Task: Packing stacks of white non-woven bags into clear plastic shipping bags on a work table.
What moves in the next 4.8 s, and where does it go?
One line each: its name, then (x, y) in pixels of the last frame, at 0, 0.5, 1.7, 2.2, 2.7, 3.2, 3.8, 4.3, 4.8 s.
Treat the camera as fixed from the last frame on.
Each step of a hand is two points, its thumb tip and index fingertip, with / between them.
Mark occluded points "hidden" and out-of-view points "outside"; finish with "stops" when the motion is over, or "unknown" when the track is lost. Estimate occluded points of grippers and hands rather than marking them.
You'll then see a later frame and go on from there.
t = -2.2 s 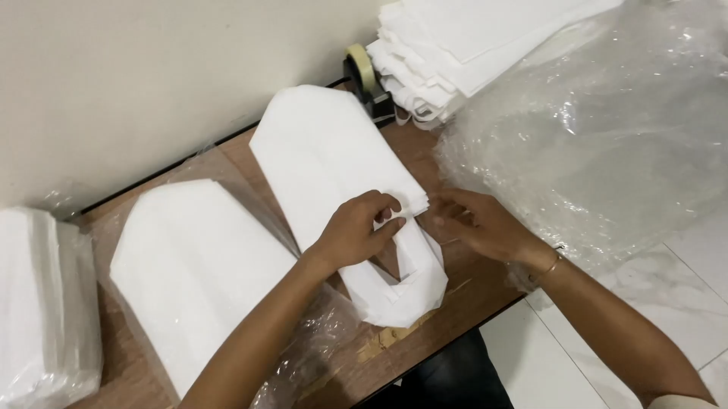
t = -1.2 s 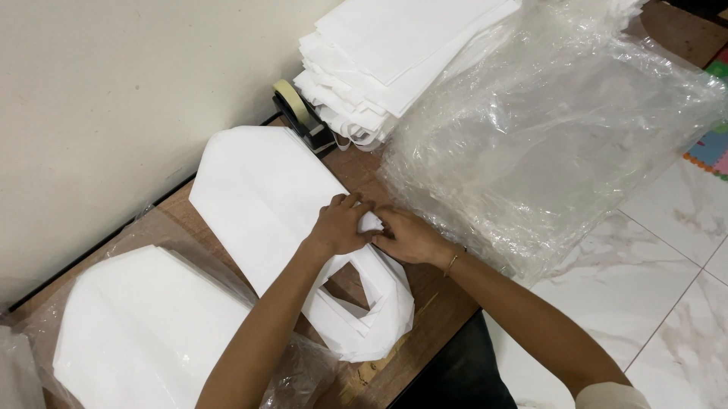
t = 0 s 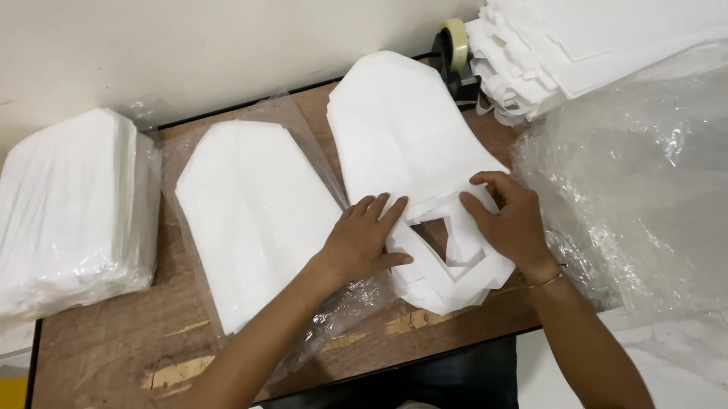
bunch of white non-woven bags: (409, 142) (418, 136) hidden hidden (375, 332) (335, 318) (328, 321) (260, 225) (254, 210)
clear plastic shipping bag: (273, 233) (273, 233) (273, 233) (272, 226) (266, 220) (261, 217) (265, 223) stops
left hand: (407, 260)/(403, 201) (374, 195)/(395, 180) (343, 346)/(339, 332) (298, 312)/(297, 314) (307, 320)/(308, 323) (310, 313)/(298, 329) (286, 342)/(294, 353) (262, 352)/(273, 355) (267, 343)/(269, 344)
right hand: (467, 195)/(473, 183) (490, 224)/(499, 202) unknown

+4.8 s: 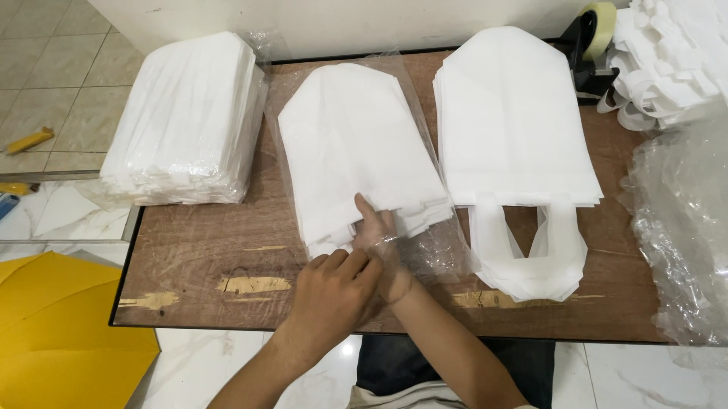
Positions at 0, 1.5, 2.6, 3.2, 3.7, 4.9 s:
bunch of white non-woven bags: (514, 122) (514, 122) (514, 122) (514, 122) (521, 124) (539, 114)
clear plastic shipping bag: (364, 168) (364, 170) (363, 166) (367, 163) (382, 169) (382, 169)
left hand: (364, 269)/(369, 269) (377, 273)/(384, 278) (373, 273)/(380, 280) (384, 287)/(381, 286) (492, 176)/(483, 138) (469, 204)/(486, 155)
right hand: (364, 197)/(363, 222) (380, 250)/(386, 246) (360, 257)/(350, 224) (386, 301)/(376, 268) (563, 170)/(598, 155) (631, 160)/(666, 141)

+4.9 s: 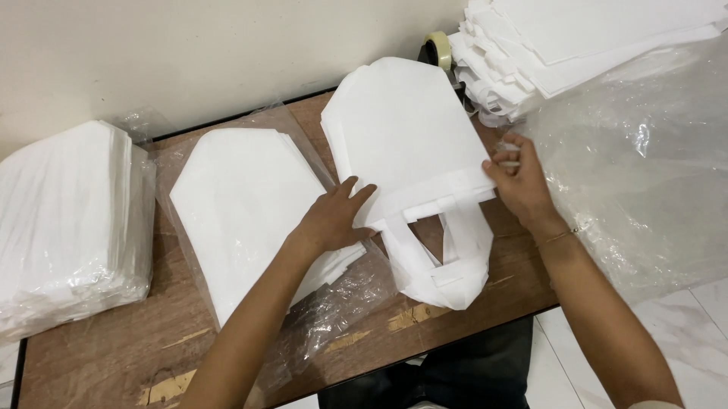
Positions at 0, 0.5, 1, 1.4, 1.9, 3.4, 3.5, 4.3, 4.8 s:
bunch of white non-woven bags: (407, 139) (414, 140) (417, 121) (426, 123) (443, 180) hidden (408, 362) (318, 308) (332, 324)
clear plastic shipping bag: (270, 233) (270, 233) (270, 233) (270, 233) (270, 233) (257, 237) (258, 243) (252, 237) (239, 231)
left hand: (371, 234)/(374, 185) (385, 209)/(373, 180) (389, 201)/(398, 162) (402, 184)/(413, 173) (437, 257)/(452, 243) (312, 316)/(301, 325) (317, 320)/(301, 337) (316, 329)/(303, 348) (309, 326)/(296, 348)
right hand: (485, 161)/(507, 139) (483, 173)/(495, 158) (502, 115)/(507, 105) (477, 199)/(503, 172) (462, 233)/(457, 233) unknown

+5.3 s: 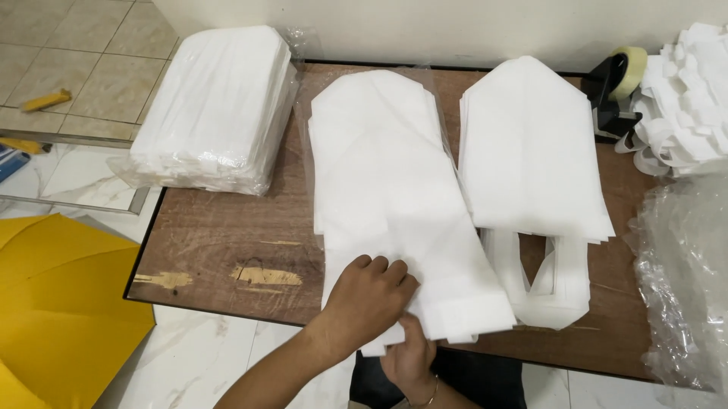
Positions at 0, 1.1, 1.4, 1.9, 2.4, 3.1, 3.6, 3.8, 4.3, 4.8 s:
bunch of white non-woven bags: (398, 227) (382, 162) (383, 162) (381, 158) stops
left hand: (384, 290)/(392, 296) (397, 283)/(398, 293) (399, 286)/(403, 297) (405, 280)/(419, 268) (401, 272)/(409, 273) (398, 282)/(407, 284) (404, 285)/(408, 290) (400, 281)/(403, 285) (396, 283)/(402, 284) (393, 291)/(397, 289)
right hand: (398, 314)/(410, 291) (396, 211)/(378, 215) (399, 252)/(415, 242) (384, 235)/(381, 203) (415, 241)/(393, 215) (397, 266)/(394, 264) (412, 265)/(399, 248) (399, 270)/(393, 249) (398, 267)/(392, 250) (378, 276)/(373, 246)

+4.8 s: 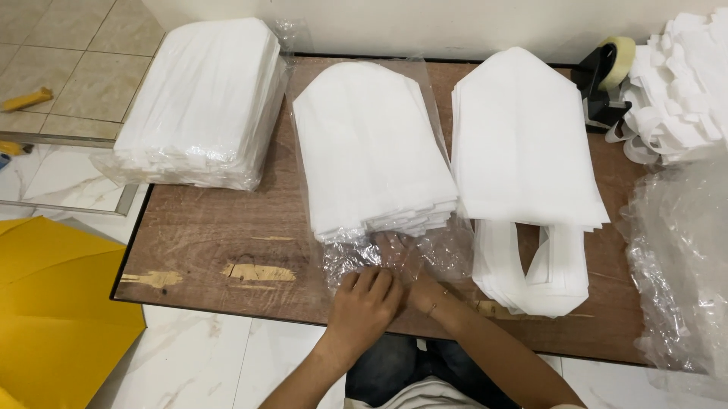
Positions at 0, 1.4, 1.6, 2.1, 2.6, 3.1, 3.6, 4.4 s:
bunch of white non-woven bags: (370, 145) (374, 138) (374, 136) (375, 140) (371, 140) (388, 151) stops
bunch of white non-woven bags: (523, 140) (523, 140) (523, 140) (523, 140) (523, 140) (527, 158) (548, 173) (592, 186)
left hand: (387, 283)/(392, 282) (302, 101)/(309, 105) (296, 100)/(311, 106) (298, 114)/(299, 115) (288, 171)/(294, 153) (447, 319)/(444, 270) (514, 306)/(531, 257) (572, 243)/(593, 234)
right hand: (372, 271)/(366, 240) (438, 94)/(441, 92) (438, 86)/(425, 87) (441, 100)/(419, 95) (447, 127)/(427, 123) (588, 206)/(604, 187) (623, 211)/(628, 204) (602, 250)/(601, 236)

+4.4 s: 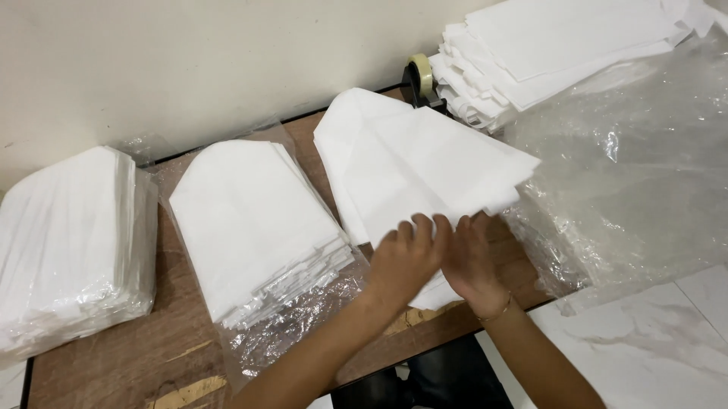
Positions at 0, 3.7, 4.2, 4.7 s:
bunch of white non-woven bags: (432, 176) hidden (305, 304) (257, 241)
clear plastic shipping bag: (264, 248) (255, 226) (252, 232) (249, 237)
left hand: (426, 233)/(434, 219) (284, 317)/(281, 322) (290, 330)/(280, 343) (267, 344)/(272, 346)

